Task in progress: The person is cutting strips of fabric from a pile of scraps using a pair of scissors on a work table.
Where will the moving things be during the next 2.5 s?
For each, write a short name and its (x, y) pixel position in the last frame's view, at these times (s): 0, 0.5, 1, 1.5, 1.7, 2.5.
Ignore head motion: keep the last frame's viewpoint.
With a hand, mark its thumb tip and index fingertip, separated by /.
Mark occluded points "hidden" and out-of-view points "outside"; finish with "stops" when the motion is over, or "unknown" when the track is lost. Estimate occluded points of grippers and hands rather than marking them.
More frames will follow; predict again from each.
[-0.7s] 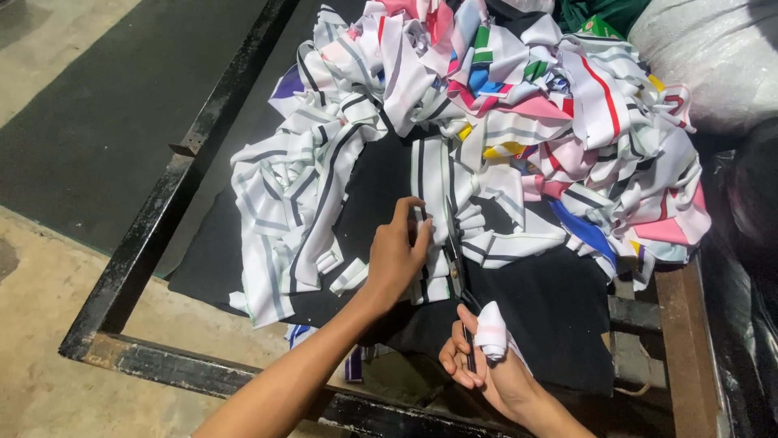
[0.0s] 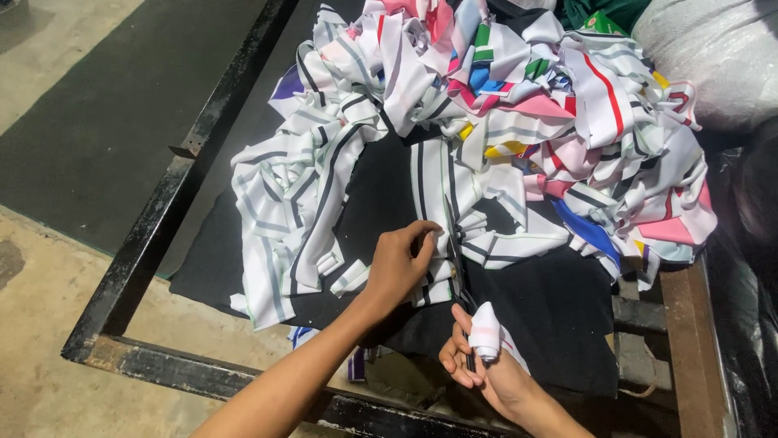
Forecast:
right hand: (458, 310)/(471, 352) (456, 312)/(468, 354) (448, 314)/(460, 368) (455, 316)/(468, 357) stops

